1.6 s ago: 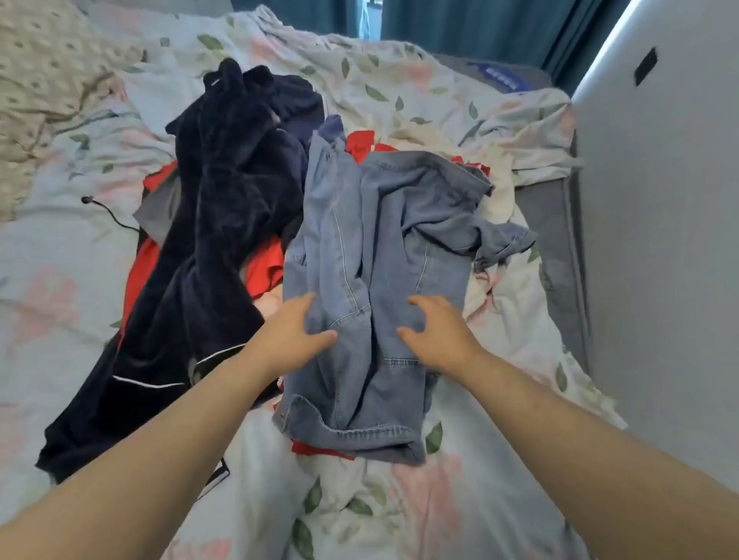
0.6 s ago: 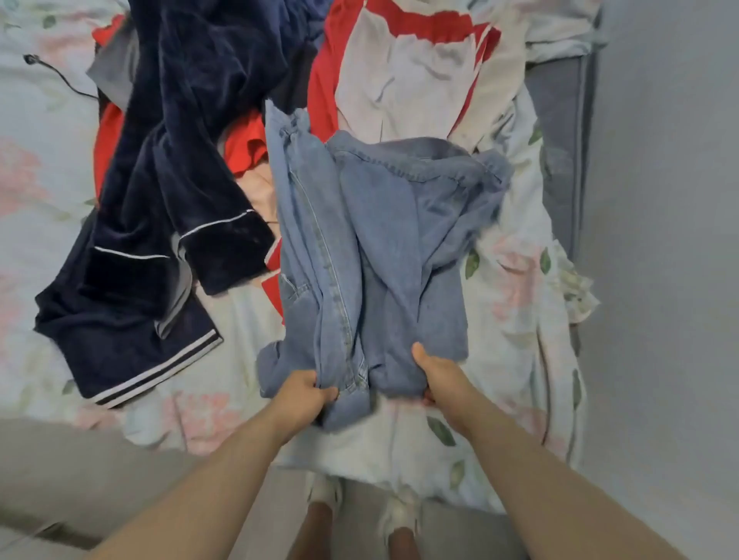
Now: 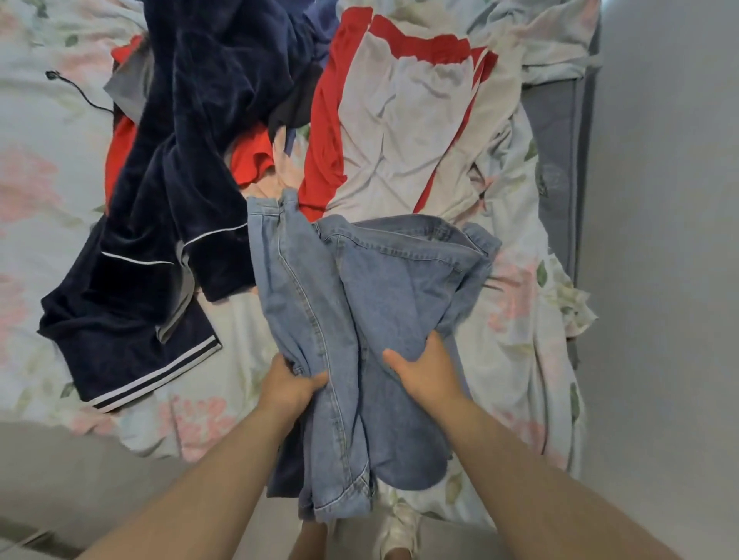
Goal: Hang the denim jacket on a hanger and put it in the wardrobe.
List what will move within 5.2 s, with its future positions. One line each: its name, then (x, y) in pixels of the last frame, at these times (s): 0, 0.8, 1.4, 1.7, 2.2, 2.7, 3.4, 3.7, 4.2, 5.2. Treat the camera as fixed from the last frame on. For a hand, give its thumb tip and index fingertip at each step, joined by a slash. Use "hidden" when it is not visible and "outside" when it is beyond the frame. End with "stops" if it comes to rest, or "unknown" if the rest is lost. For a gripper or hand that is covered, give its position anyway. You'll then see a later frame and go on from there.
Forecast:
blue denim jacket: (364, 335) (381, 316) (385, 304) (388, 299) (413, 292) (427, 307) (630, 88) hidden hidden hidden
left hand: (329, 372)/(305, 357) (329, 240)/(342, 239) (340, 349)/(335, 341) (345, 292)/(349, 292) (419, 225)/(417, 225) (398, 240)/(409, 224) unknown
right hand: (385, 346)/(408, 333) (348, 375)/(382, 334) (479, 245)/(466, 234) (471, 270)/(479, 261) (448, 308)/(438, 320) (529, 284)/(512, 279) outside unknown

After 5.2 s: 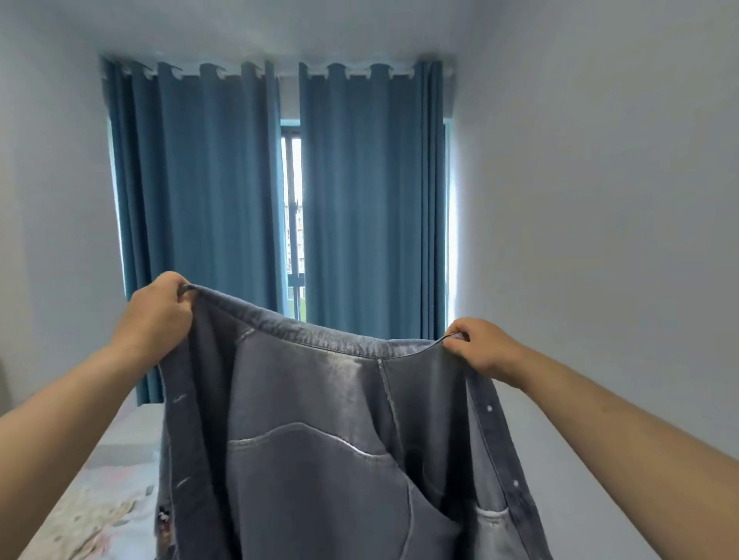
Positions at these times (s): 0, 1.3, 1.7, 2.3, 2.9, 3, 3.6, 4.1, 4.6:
blue denim jacket: (335, 450) outside hidden hidden hidden hidden hidden hidden hidden
left hand: (186, 292)/(188, 299) (511, 533)/(411, 471) unknown
right hand: (446, 339)/(447, 348) (527, 432)/(460, 476) unknown

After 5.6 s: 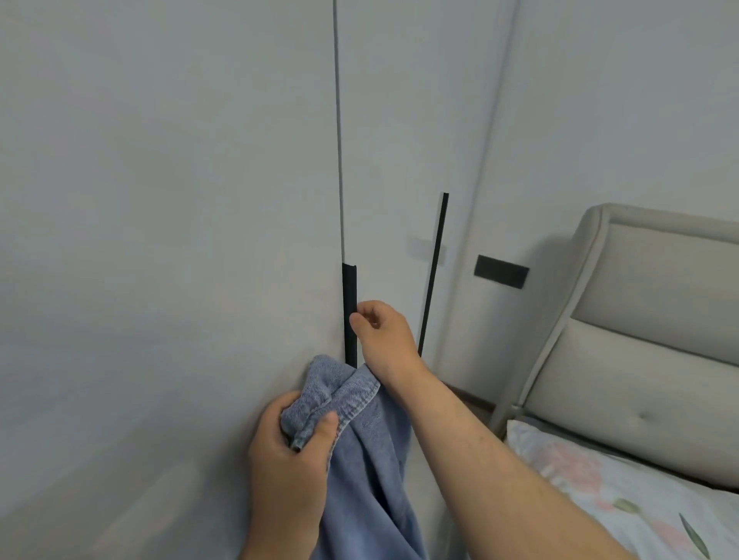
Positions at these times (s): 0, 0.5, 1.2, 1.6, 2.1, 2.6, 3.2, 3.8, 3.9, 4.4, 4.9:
blue denim jacket: (360, 462) (406, 449) (469, 444) (461, 435) (454, 434) (453, 465) (407, 489) (429, 395) (426, 390) (409, 368) (405, 368)
white wardrobe door with black handle: (393, 254) (459, 256) (509, 249) (514, 249) (520, 246) (512, 253) stops
blue wire hanger: hidden hidden (363, 260) (363, 260) (363, 260) (363, 260) (363, 260) (363, 260) (363, 260) (341, 255) (338, 253)
left hand: (331, 411)/(323, 402) (379, 403)/(378, 390) (435, 375)/(434, 364) (444, 366)/(437, 355) (440, 359)/(434, 349) (462, 386)/(445, 369) (407, 382)/(397, 359) (414, 327)/(408, 326) (409, 329)/(402, 329) (397, 326)/(390, 328) (390, 330)/(384, 329)
right hand: (354, 315)/(350, 307) (442, 339)/(475, 347) (576, 327)/(589, 322) (593, 323)/(599, 313) (585, 342)/(595, 334) (469, 357)/(443, 378) (427, 356)/(427, 387) (431, 326)/(433, 345) (432, 323)/(439, 345) (392, 287)/(395, 280) (388, 283)/(385, 289)

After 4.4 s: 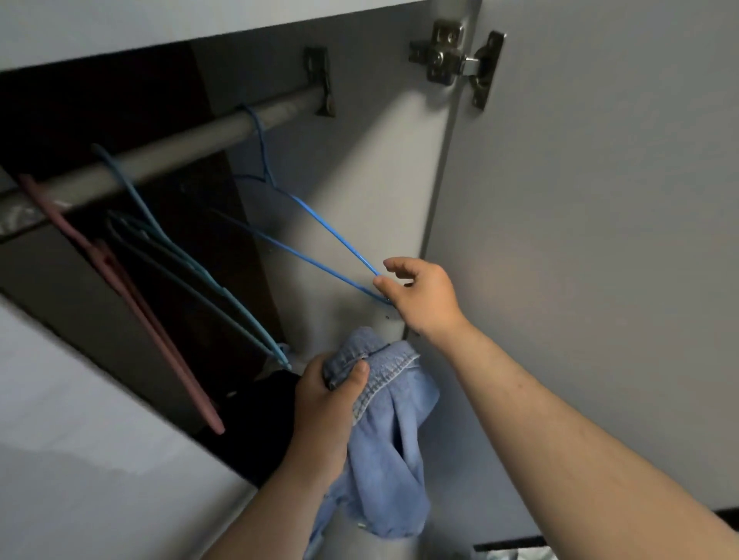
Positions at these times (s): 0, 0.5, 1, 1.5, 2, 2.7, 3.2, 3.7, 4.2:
blue denim jacket: (381, 439) (376, 431) (387, 449) outside hidden hidden hidden hidden hidden
blue wire hanger: (283, 222) (279, 218) (328, 205) (420, 413) hidden hidden hidden hidden hidden
left hand: (368, 361)/(359, 355) (358, 359)/(351, 352) (373, 378)/(365, 369) (405, 511)/(394, 481) unknown
right hand: (374, 277)/(382, 264) (371, 267)/(362, 279) (417, 281)/(405, 288) (471, 544)/(460, 535) unknown

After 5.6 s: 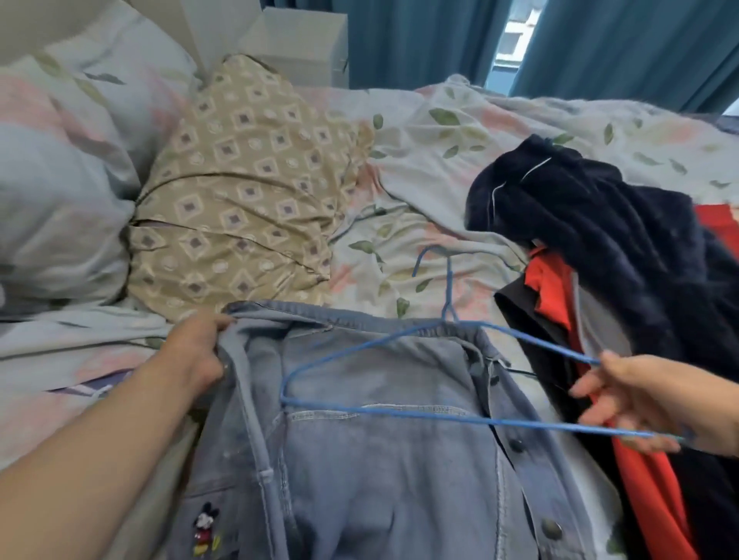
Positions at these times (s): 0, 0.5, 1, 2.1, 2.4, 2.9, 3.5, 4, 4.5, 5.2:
blue denim jacket: (375, 450) (394, 465) (397, 471) outside outside outside outside outside outside (403, 547)
blue wire hanger: (456, 369) (380, 380) (388, 383) stops
left hand: (235, 326)/(250, 323) (322, 355)/(324, 343) (423, 424)/(427, 422) outside outside outside outside outside outside outside
right hand: (596, 355)/(575, 395) (488, 357)/(484, 387) (510, 382)/(527, 399) outside outside outside outside/(515, 559) (486, 500)/(485, 514) (632, 437)/(692, 485) outside

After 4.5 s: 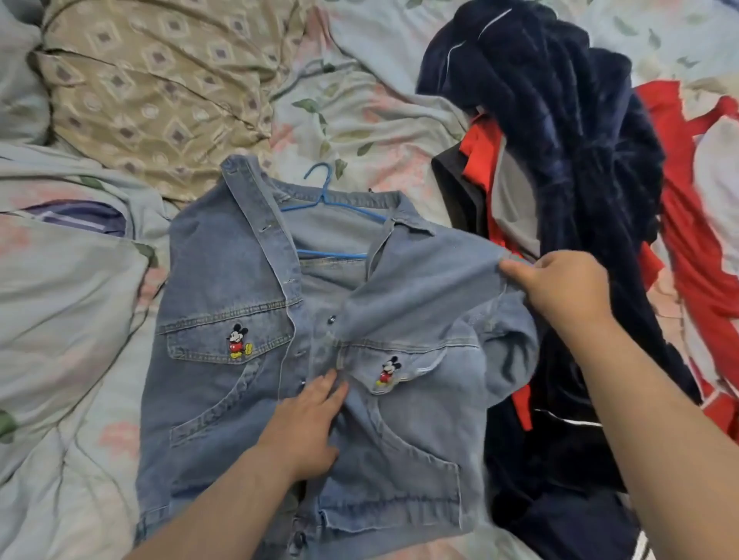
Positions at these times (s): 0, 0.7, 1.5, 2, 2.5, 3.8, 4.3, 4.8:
left hand: (341, 443)/(345, 373) (224, 505)/(237, 485) (280, 482)/(295, 461) (293, 494)/(290, 461) (266, 496)/(283, 464) (321, 469)/(292, 462) (278, 492)/(287, 490) (284, 490)/(286, 481)
right hand: (500, 261)/(534, 293) (339, 463)/(345, 435) (353, 485)/(339, 476) (323, 481)/(333, 464) (348, 500)/(324, 497) (339, 463)/(341, 470) (306, 484)/(296, 481) (295, 483)/(298, 479)

